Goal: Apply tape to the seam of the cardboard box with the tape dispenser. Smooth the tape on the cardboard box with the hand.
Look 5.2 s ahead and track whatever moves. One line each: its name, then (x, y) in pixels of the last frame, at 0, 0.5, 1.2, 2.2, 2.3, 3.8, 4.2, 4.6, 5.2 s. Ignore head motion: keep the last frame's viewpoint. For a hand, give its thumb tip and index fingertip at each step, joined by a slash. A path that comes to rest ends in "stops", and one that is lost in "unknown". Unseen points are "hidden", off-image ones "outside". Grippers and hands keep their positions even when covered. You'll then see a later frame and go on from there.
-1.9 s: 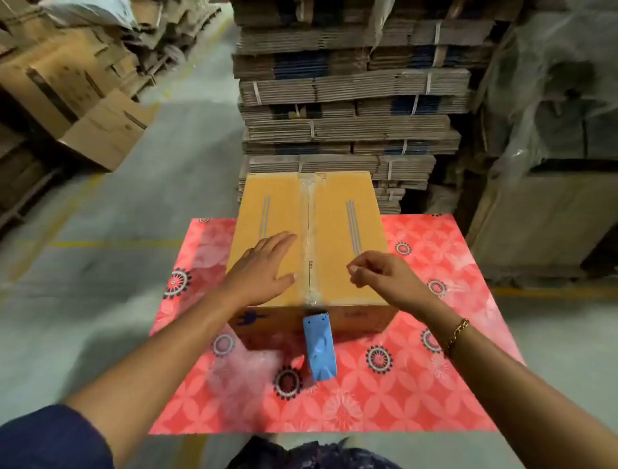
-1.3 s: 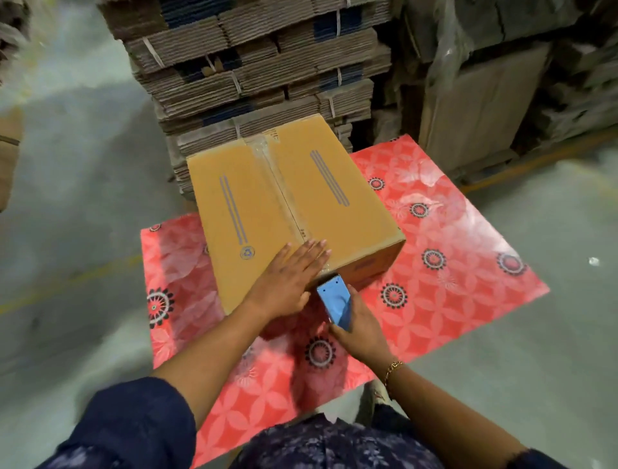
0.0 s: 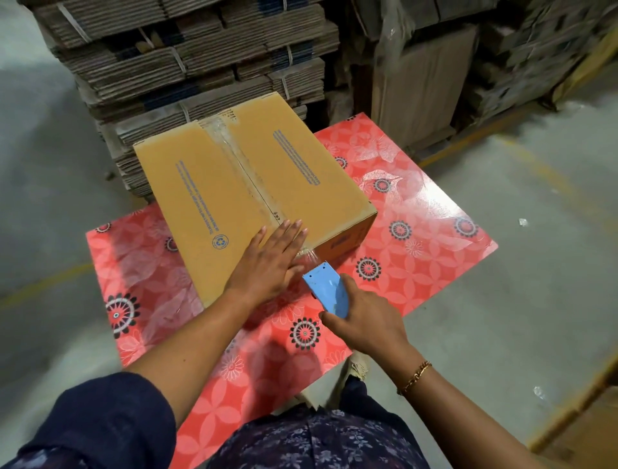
blue tape dispenser with tape roll: (329, 291) (331, 302) (330, 316) stops
left hand: (301, 263)/(299, 227) (299, 259)/(298, 226) (300, 260)/(300, 226) (301, 257)/(302, 226) (300, 258)/(302, 227) (299, 239)/(310, 219) stops
right hand: (324, 308)/(343, 271) (340, 321)/(340, 294) (346, 331)/(328, 302) (311, 259)/(313, 263) (310, 259)/(314, 264) (343, 227)/(344, 231) (349, 226)/(339, 229) (349, 232)/(341, 236) (347, 232)/(335, 235)

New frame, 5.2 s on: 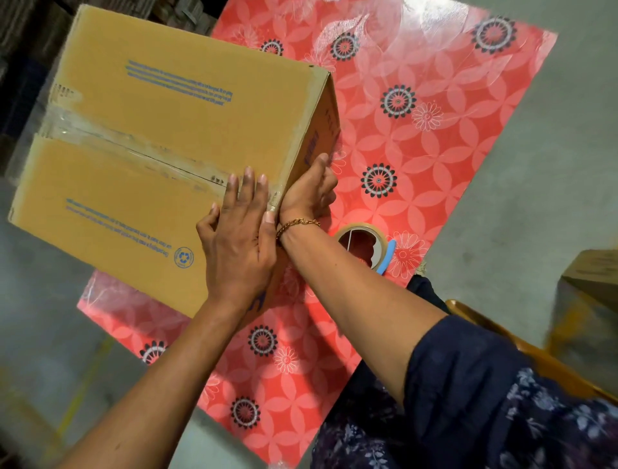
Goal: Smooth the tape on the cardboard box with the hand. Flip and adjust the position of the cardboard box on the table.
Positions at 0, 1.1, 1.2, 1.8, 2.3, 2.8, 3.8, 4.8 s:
brown cardboard box: (182, 160) (182, 160) (182, 160) (182, 160) (182, 160) (182, 160) (172, 174) (96, 294)
left hand: (264, 215)/(261, 176) (262, 212)/(259, 174) (263, 213)/(258, 175) (263, 212)/(259, 175) (262, 211)/(258, 174) (262, 212)/(258, 176) (208, 289)/(169, 310) (146, 387)/(131, 389)
right hand: (326, 157)/(316, 165) (302, 181)/(313, 179) (289, 183)/(308, 180) (294, 194)/(311, 187) (293, 207)/(303, 192) (292, 212)/(299, 197) (273, 88)/(275, 64) (226, 222)/(223, 201)

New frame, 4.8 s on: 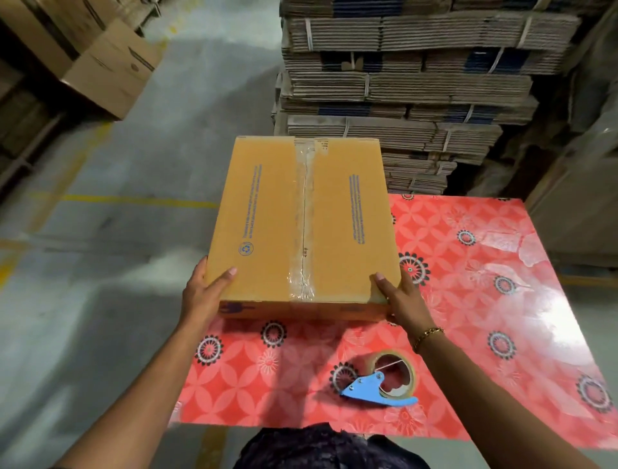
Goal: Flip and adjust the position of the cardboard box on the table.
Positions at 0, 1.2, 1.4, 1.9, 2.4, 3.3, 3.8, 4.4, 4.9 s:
blue tape dispenser with tape roll: (383, 381) (381, 386) (404, 372) (479, 313) (448, 228) (479, 207) (457, 207) (392, 249) (391, 259)
left hand: (235, 271)/(222, 260) (361, 373)/(362, 362) (362, 362)/(368, 361) (487, 316)/(525, 333) (437, 227)/(476, 230) (454, 209)/(523, 227) (441, 205)/(487, 221) (381, 245)/(399, 253) (372, 254)/(370, 248)
right hand: (376, 273)/(382, 263) (398, 390)/(408, 382) (423, 367)/(425, 355) (503, 292)/(482, 264) (550, 291)/(551, 272) (502, 270)/(497, 304) (501, 294)/(476, 317) (419, 316)/(419, 331) (391, 317)/(382, 326)

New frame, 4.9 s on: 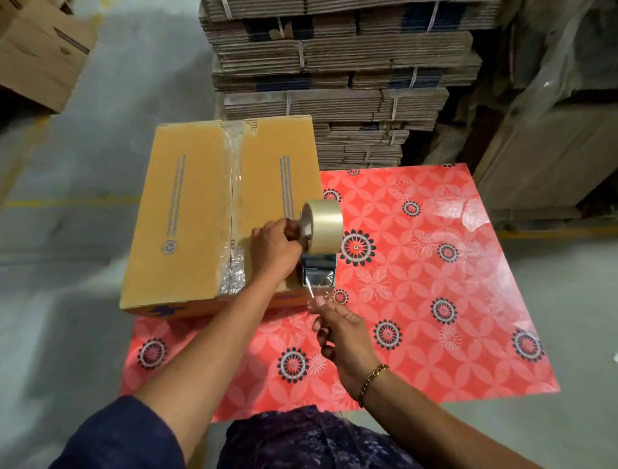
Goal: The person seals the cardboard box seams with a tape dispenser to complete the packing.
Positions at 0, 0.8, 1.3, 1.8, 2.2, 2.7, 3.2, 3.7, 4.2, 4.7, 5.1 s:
left hand: (300, 239)/(299, 232) (308, 302)/(310, 299) (313, 302)/(312, 301) (314, 303)/(310, 302) (317, 292)/(313, 297) (321, 293)/(312, 300) (322, 296)/(309, 300) (318, 294)/(304, 288) (313, 297)/(301, 293) (316, 290)/(303, 288) (312, 291)/(304, 286)
right hand: (315, 302)/(307, 312) (319, 300)/(310, 318) (340, 312)/(346, 300) (335, 297)/(335, 297) (338, 297)/(336, 298) (338, 297)/(345, 292) (324, 290)/(325, 300) (329, 292)/(326, 302) (337, 295)/(331, 308) (335, 289)/(341, 301) (335, 293)/(338, 299)

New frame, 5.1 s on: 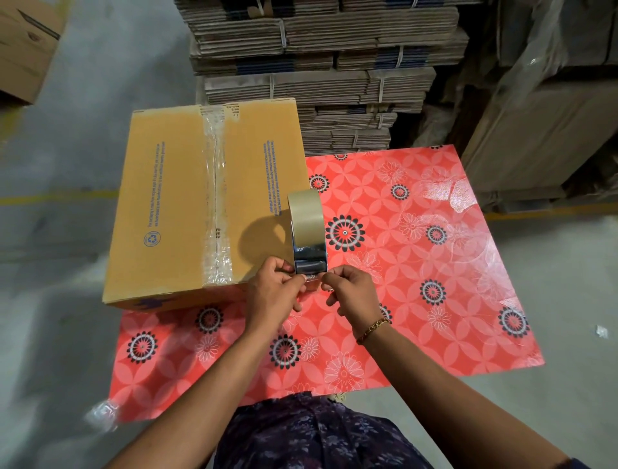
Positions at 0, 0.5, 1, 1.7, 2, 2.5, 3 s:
blue tape dispenser with tape roll: (308, 231) (308, 231) (308, 231) (334, 229) (404, 229) (432, 238) (436, 242)
left hand: (300, 277)/(292, 273) (297, 276)/(290, 272) (276, 237)/(279, 223) (317, 215)/(346, 221) (394, 213)/(415, 217) (430, 218)/(437, 223) (433, 221)/(433, 231)
right hand: (323, 279)/(326, 284) (333, 279)/(329, 278) (328, 178)/(322, 187) (358, 204)/(327, 214) (420, 207)/(396, 215) (450, 211)/(423, 223) (461, 216)/(437, 225)

